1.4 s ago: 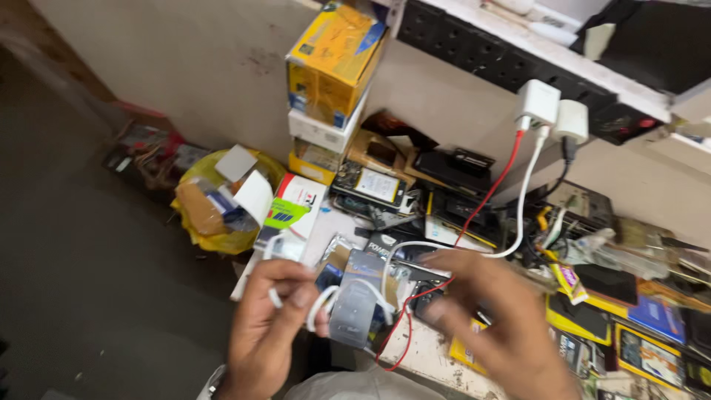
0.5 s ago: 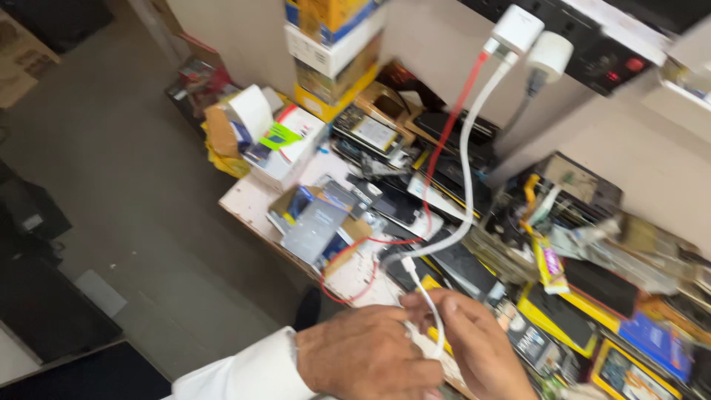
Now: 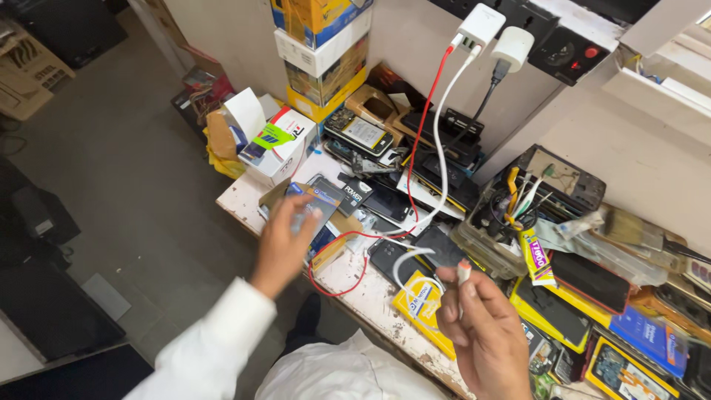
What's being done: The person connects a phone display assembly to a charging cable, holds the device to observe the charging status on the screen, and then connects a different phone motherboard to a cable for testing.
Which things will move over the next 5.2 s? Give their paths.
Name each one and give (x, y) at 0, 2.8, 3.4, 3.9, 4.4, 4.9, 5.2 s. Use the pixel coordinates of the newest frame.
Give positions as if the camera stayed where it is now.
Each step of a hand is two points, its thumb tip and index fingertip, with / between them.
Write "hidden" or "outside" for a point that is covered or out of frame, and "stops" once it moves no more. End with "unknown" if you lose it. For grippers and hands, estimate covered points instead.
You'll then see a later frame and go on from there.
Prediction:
white charging cable: (409, 232) hidden (432, 228) (441, 221) (445, 226) (440, 220) (441, 222)
phone with Meetoo screen film: (317, 207) hidden (357, 191) (365, 198) (364, 195) (366, 194) (357, 192)
left hand: (319, 221)/(313, 204) (378, 232)/(378, 216) (368, 201)/(371, 185) (379, 215)/(376, 189) (386, 219)/(376, 184) (390, 220)/(372, 182) (394, 229)/(357, 175)

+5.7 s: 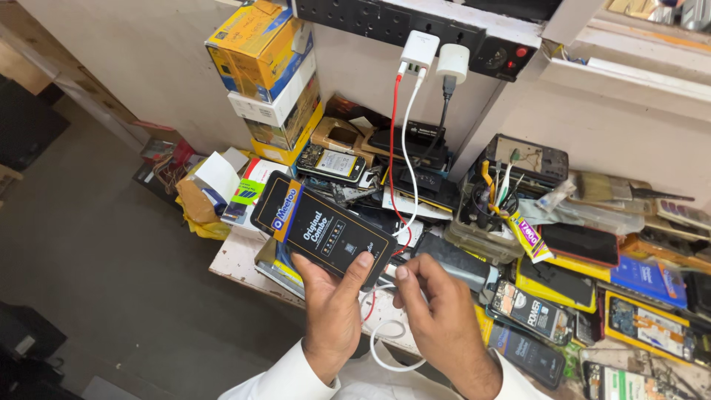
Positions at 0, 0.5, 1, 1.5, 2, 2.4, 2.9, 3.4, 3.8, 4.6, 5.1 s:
white charging cable: (402, 231) (396, 228) (370, 228) (369, 230) (379, 229) (371, 231) (384, 225) (371, 228) (370, 225) (365, 231) (396, 222)
phone with Meetoo screen film: (323, 230) (327, 226) (316, 217) (322, 221) (332, 218) (330, 222) (334, 222) (330, 224) (325, 224) (302, 216) (270, 230)
left hand: (366, 259)/(320, 223) (363, 260)/(330, 235) (340, 257)/(305, 218) (344, 262)/(314, 222) (345, 262)/(316, 217) (336, 282)/(320, 225) (339, 281)/(316, 228) (336, 293)/(317, 226) (333, 289)/(310, 227) (332, 265)/(304, 221) (308, 292)/(277, 238)
right hand: (401, 271)/(404, 286) (404, 277)/(393, 280) (415, 297)/(411, 288) (409, 304)/(406, 294) (375, 270)/(373, 246) (364, 273)/(362, 250) (351, 268)/(358, 248) (350, 284)/(353, 249) (348, 287)/(351, 247) (338, 270)/(342, 260) (363, 266)/(361, 255)

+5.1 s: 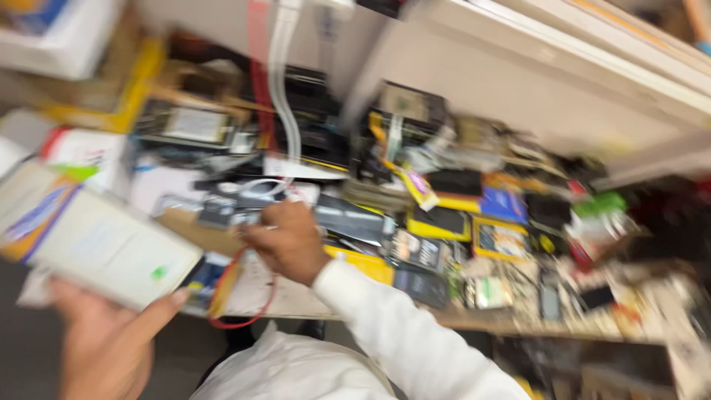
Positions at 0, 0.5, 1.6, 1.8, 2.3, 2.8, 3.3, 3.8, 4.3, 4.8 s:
white charging cable: (278, 187) (284, 201) stops
phone with Meetoo screen film: (98, 236) (252, 254) (421, 279) (400, 266) (359, 296) (343, 312) (356, 308) (396, 297) (412, 259) (412, 250)
black phone with exposed POWER battery: (420, 251) (420, 251) (420, 251) (420, 251) (410, 249) (404, 248) (428, 239) (478, 247) (505, 270) (509, 279)
left hand: (182, 298)/(116, 243) (283, 324)/(247, 257) (458, 312)/(422, 274) (448, 296)/(407, 269) (393, 309)/(365, 285) (379, 322)/(348, 302) (390, 320)/(359, 300) (406, 311)/(385, 291) (438, 281)/(410, 268) (432, 267)/(414, 264)
right hand: (250, 244)/(244, 233) (302, 256)/(292, 247) (441, 301)/(435, 287) (435, 303)/(430, 281) (429, 272)/(432, 238) (423, 269)/(419, 240) (454, 251)/(439, 236) (511, 248)/(482, 242) (541, 272)/(508, 261) (545, 280)/(512, 268)

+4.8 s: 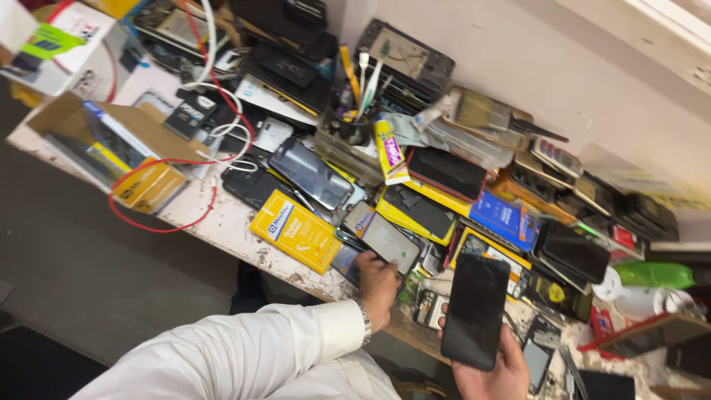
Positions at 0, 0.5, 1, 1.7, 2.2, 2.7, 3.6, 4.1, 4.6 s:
white charging cable: (226, 128) (226, 128) (226, 128) (250, 110) (165, 91) (97, 62) (110, 86) (86, 79) (101, 82)
black phone with exposed POWER battery: (475, 311) (428, 289) (173, 243) outside outside outside outside outside outside
left hand: (394, 263)/(378, 253) (388, 251)/(396, 260) (230, 230)/(246, 219) (19, 140)/(58, 153) outside/(12, 84) outside/(31, 67) (2, 69)/(50, 102) (4, 60)/(58, 91) (19, 62)/(68, 77)
right hand: (507, 326)/(474, 296) (468, 289)/(427, 269) (289, 235)/(258, 234) (205, 158)/(216, 156) (176, 131)/(173, 117) (56, 166)/(46, 134) (126, 153)/(103, 132) (76, 141)/(53, 121) (90, 150)/(70, 127)

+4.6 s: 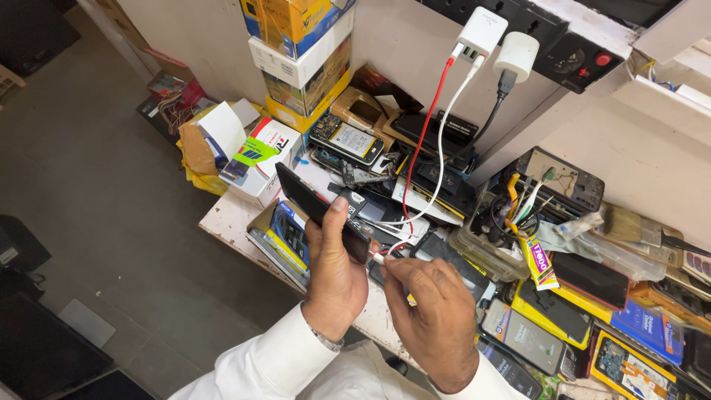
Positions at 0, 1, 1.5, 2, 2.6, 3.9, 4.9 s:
white charging cable: (402, 222) (402, 226) (411, 229) (418, 231) (419, 229) (415, 222) (422, 201)
black phone with exposed POWER battery: (323, 213) (337, 214) (347, 216) (351, 215) (344, 206) (357, 207) (401, 216)
left hand: (336, 201)/(338, 203) (342, 206)/(347, 217) (336, 192)/(357, 214) (348, 195)/(362, 215) (362, 206)/(355, 207) (372, 203)/(362, 197) (405, 261)/(376, 206)
right hand: (385, 275)/(391, 262) (388, 288)/(391, 272) (403, 287)/(412, 278) (405, 282)/(416, 272) (412, 274)/(422, 273) (416, 265)/(419, 269) (420, 264)/(419, 252)

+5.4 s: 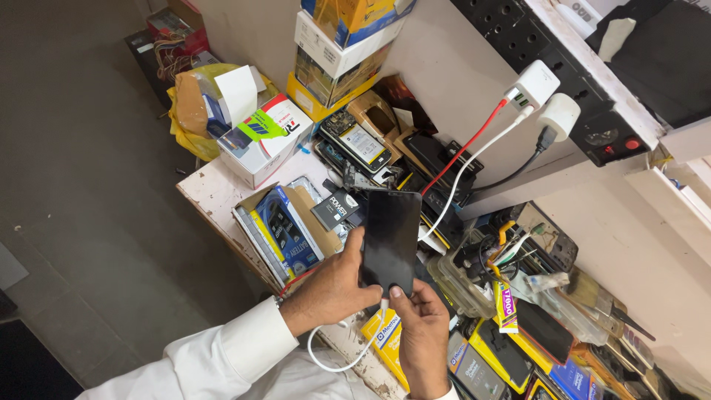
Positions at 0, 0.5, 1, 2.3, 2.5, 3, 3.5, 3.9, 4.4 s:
white charging cable: (424, 236) (437, 240) (457, 232) (377, 257) (373, 255) (373, 253) (371, 252) stops
black phone with exposed POWER battery: (390, 242) (404, 261) (425, 284) (423, 279) (423, 276) (424, 273) (425, 270) (423, 266) (419, 263)
left hand: (376, 291)/(364, 227) (388, 314)/(373, 246) (410, 340)/(395, 264) (276, 247)/(249, 214) (279, 245)/(304, 225) (273, 235)/(288, 235) (279, 230)/(301, 229) (258, 233)/(254, 232) (250, 230)/(250, 236)
right hand: (395, 292)/(396, 280) (402, 312)/(404, 302) (420, 335)/(421, 322) (424, 333)/(424, 318) (425, 330)/(424, 315) (423, 324)/(422, 310) (423, 320)/(423, 307) (423, 318)/(423, 306) (420, 314)/(420, 299)

